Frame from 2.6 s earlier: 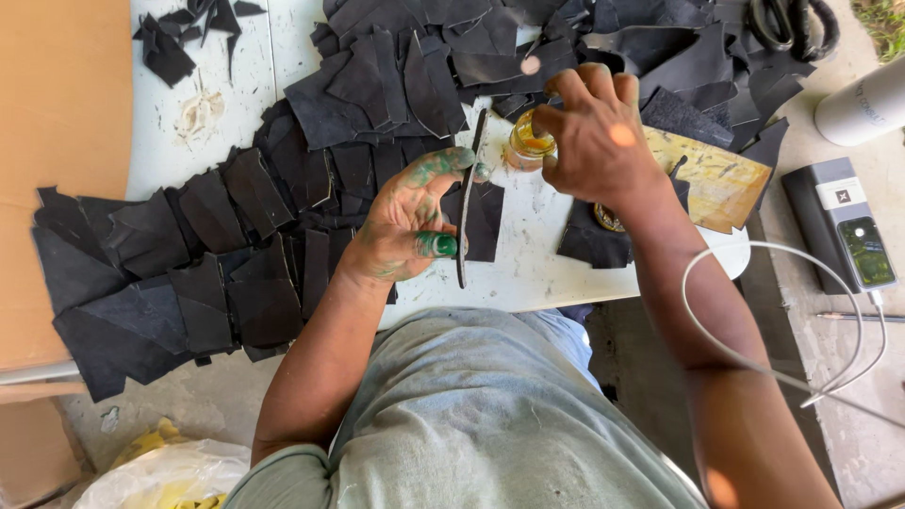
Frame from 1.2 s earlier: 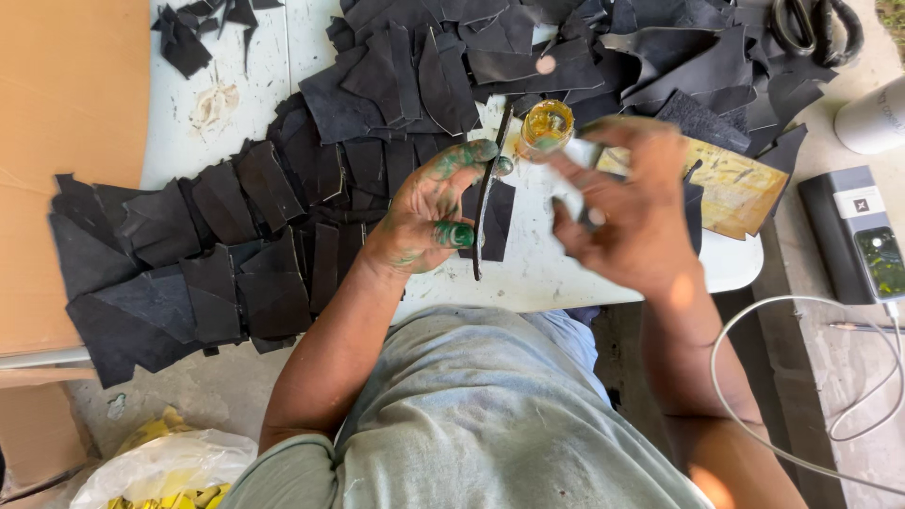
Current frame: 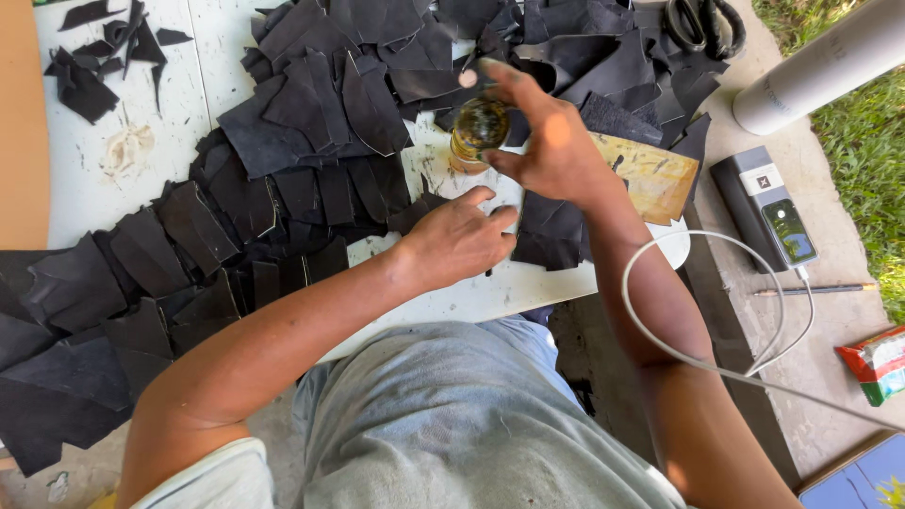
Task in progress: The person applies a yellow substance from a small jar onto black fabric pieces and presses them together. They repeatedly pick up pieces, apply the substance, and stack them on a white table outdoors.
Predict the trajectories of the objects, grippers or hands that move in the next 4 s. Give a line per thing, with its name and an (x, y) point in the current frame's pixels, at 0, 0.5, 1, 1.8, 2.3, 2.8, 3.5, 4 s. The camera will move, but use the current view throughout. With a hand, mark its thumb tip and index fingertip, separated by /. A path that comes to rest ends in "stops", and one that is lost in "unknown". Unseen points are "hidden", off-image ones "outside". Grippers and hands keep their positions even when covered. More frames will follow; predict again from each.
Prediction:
small glass jar of yellow glue: (474, 143) (474, 143) (466, 142) (463, 195) (476, 147) (465, 171) (112, 147) hidden
round yellow-rimmed jar lid: (482, 122) (467, 129) (471, 129) (486, 191) (499, 139) (485, 167) (85, 138) hidden
wide black fabric piece: (560, 233) (560, 233) (560, 233) (560, 233) (560, 233) (560, 233) (560, 233) (570, 200)
left hand: (488, 244)/(484, 244) (495, 246)/(498, 246) (468, 248)/(497, 229) (471, 244)/(483, 187) (490, 184)/(462, 122) (470, 184)/(458, 136) (149, 158)/(78, 145) unknown
right hand: (492, 160)/(494, 66) (475, 164)/(458, 94) (470, 163)/(459, 89) (505, 226)/(496, 135) (488, 184)/(530, 100) (469, 210)/(538, 84) (574, 202)/(591, 132) (590, 212)/(607, 137)

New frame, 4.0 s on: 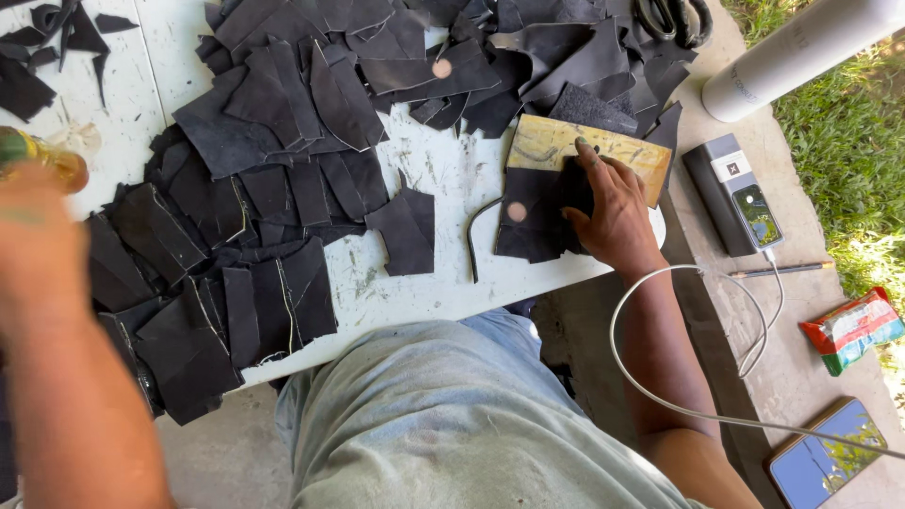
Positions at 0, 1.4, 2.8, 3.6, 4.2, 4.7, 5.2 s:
small notched black fabric piece: (406, 230) (500, 56) (498, 75) stops
wide black fabric piece: (552, 212) (600, 69) (599, 100) stops
right hand: (565, 218)/(581, 144) (642, 22)/outside (596, 123)/(634, 65) (394, 233)/(395, 148) (417, 255)/(408, 152) (442, 216)/(432, 215) (445, 250)/(413, 156)

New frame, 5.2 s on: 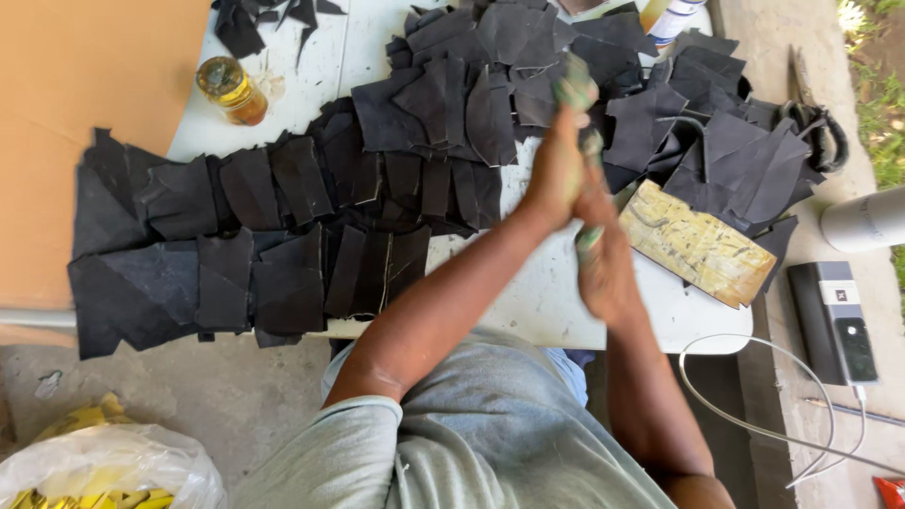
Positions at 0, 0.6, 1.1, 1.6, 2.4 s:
left hand: (564, 89)/(566, 60) (546, 46)/(526, 5) (571, 114)/(564, 79) (480, 125)/(461, 68) (380, 254)/(368, 226)
right hand: (603, 230)/(582, 152) (527, 208)/(541, 131) (579, 169)/(581, 106) (525, 141)/(556, 63) (440, 249)/(443, 180)

